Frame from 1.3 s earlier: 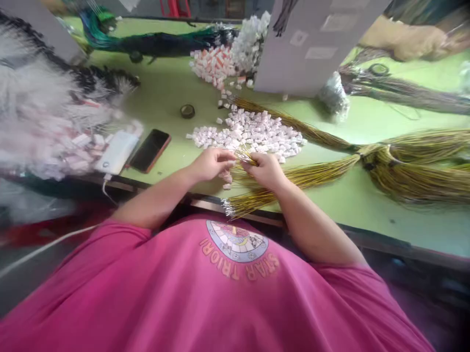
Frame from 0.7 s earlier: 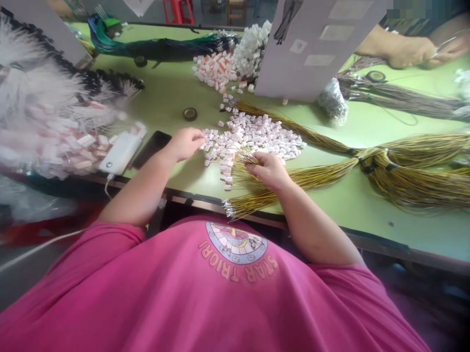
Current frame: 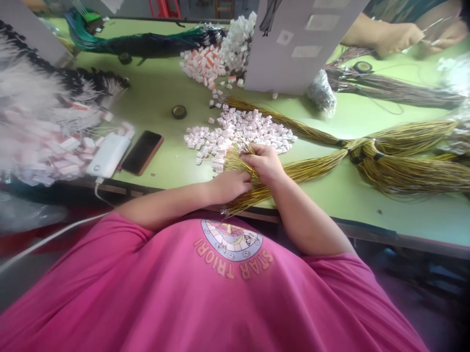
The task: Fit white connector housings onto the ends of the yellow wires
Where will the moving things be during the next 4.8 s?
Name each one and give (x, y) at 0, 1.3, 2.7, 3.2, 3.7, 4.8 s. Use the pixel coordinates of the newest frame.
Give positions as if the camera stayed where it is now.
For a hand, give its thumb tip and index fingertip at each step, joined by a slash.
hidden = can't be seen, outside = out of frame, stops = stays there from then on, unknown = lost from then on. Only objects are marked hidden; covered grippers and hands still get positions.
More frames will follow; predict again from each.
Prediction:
left hand: (252, 189)/(247, 191) (230, 164)/(230, 162) (230, 162)/(234, 158) (235, 164)/(234, 166) (223, 162)/(226, 160) (231, 156)/(229, 162)
right hand: (241, 158)/(242, 159) (235, 162)/(240, 167) (238, 160)/(246, 166) (236, 163)/(238, 168) (236, 162)/(237, 167) (238, 164)/(240, 165)

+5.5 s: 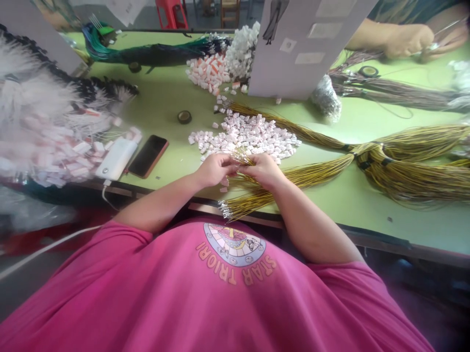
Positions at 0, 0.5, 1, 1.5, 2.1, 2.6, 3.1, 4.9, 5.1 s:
white connector housing: hidden hidden hidden hidden hidden hidden hidden (211, 149) (230, 158)
left hand: (239, 168)/(238, 165) (242, 167)/(238, 165) (241, 168)/(239, 166) (242, 165)/(240, 162) (238, 163)/(236, 161) (236, 162)/(233, 158) (236, 164)/(233, 160) (211, 157)/(212, 149) (232, 168)/(230, 160)

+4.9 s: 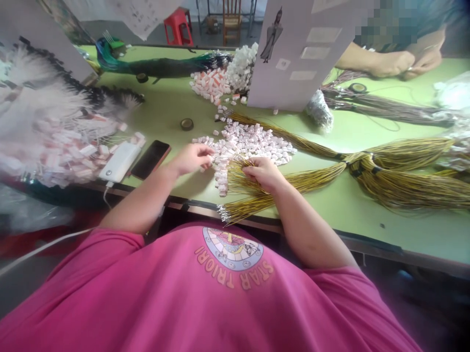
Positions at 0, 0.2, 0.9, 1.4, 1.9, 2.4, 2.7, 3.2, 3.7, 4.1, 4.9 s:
white connector housing: (211, 154) (230, 164) (234, 164) (232, 166) (232, 168) hidden hidden hidden hidden hidden hidden
white connector housing: hidden hidden hidden hidden hidden hidden (202, 150) (228, 162) (231, 165) (232, 168) (235, 166)
left hand: (212, 162)/(213, 155) (231, 173)/(229, 166) (238, 171)/(234, 168) (241, 173)/(235, 172) (241, 175)/(235, 174) (233, 175)/(232, 173) (203, 152)/(199, 156) (228, 171)/(225, 164) (234, 173)/(233, 166) (239, 170)/(236, 166) (239, 176)/(236, 171)

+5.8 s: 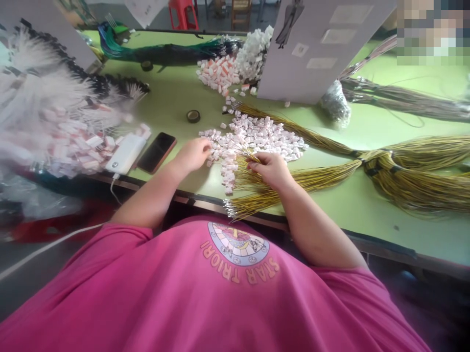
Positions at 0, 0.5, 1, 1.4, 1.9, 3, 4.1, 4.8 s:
white connector housing: (211, 147) (211, 155) (238, 157) (241, 156) (243, 160) hidden hidden hidden
left hand: (212, 155)/(213, 153) (209, 162)/(211, 160) (240, 163)/(238, 155) (242, 159)/(238, 155) (248, 165)/(240, 162) (213, 167)/(214, 165) (248, 170)/(243, 165) (246, 170)/(241, 166)
right hand: (250, 165)/(248, 165) (247, 166)/(250, 171) (249, 163)/(255, 170) (249, 162)/(258, 170) (247, 165)/(254, 172) (247, 166)/(251, 171) stops

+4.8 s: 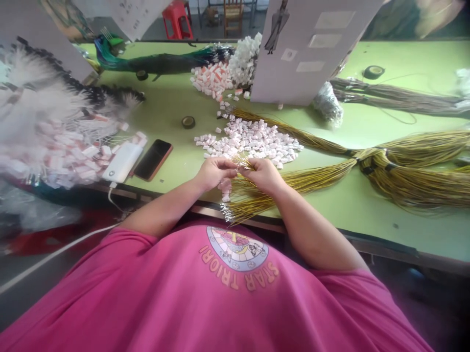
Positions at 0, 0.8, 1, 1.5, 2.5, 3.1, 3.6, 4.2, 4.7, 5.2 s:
white connector housing: hidden (211, 153) (225, 159) (229, 162) (230, 166) (235, 165) (236, 167) (238, 166) hidden hidden
left hand: (241, 174)/(236, 169) (212, 159)/(212, 157) (225, 162)/(229, 161) (228, 167)/(228, 160) (232, 169)/(229, 164) (238, 169)/(234, 165) (238, 172)/(234, 168) (241, 170)/(236, 168) (225, 171)/(224, 168) (213, 155)/(210, 155)
right hand: (239, 169)/(245, 175) (243, 169)/(247, 172) (243, 168)/(244, 171) (247, 164)/(248, 167) (247, 172)/(257, 178) (243, 171)/(246, 175) (244, 175)/(254, 179) (243, 173)/(248, 176) (243, 167)/(247, 172) (248, 171)/(248, 171)

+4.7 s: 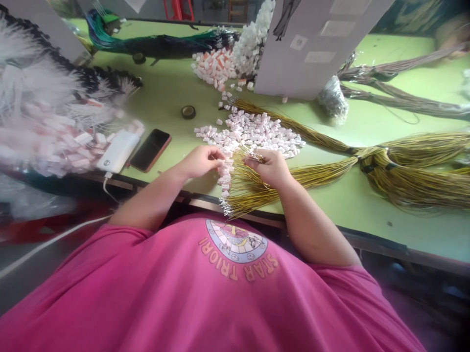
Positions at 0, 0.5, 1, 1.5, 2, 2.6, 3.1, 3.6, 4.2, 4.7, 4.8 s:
white connector housing: hidden hidden (200, 140) (236, 157) (240, 163) hidden hidden hidden hidden hidden hidden
white connector housing: hidden hidden hidden hidden hidden (212, 142) (237, 154) (240, 158) (237, 161) hidden hidden
left hand: (225, 165)/(225, 162) (213, 148)/(210, 148) (200, 147)/(199, 146) (238, 163)/(237, 158) (243, 167)/(239, 165) (211, 146)/(211, 145) (236, 160)/(237, 157) (241, 163)/(238, 159) (244, 164)/(236, 166) (209, 144)/(212, 143) (206, 142)/(209, 143)

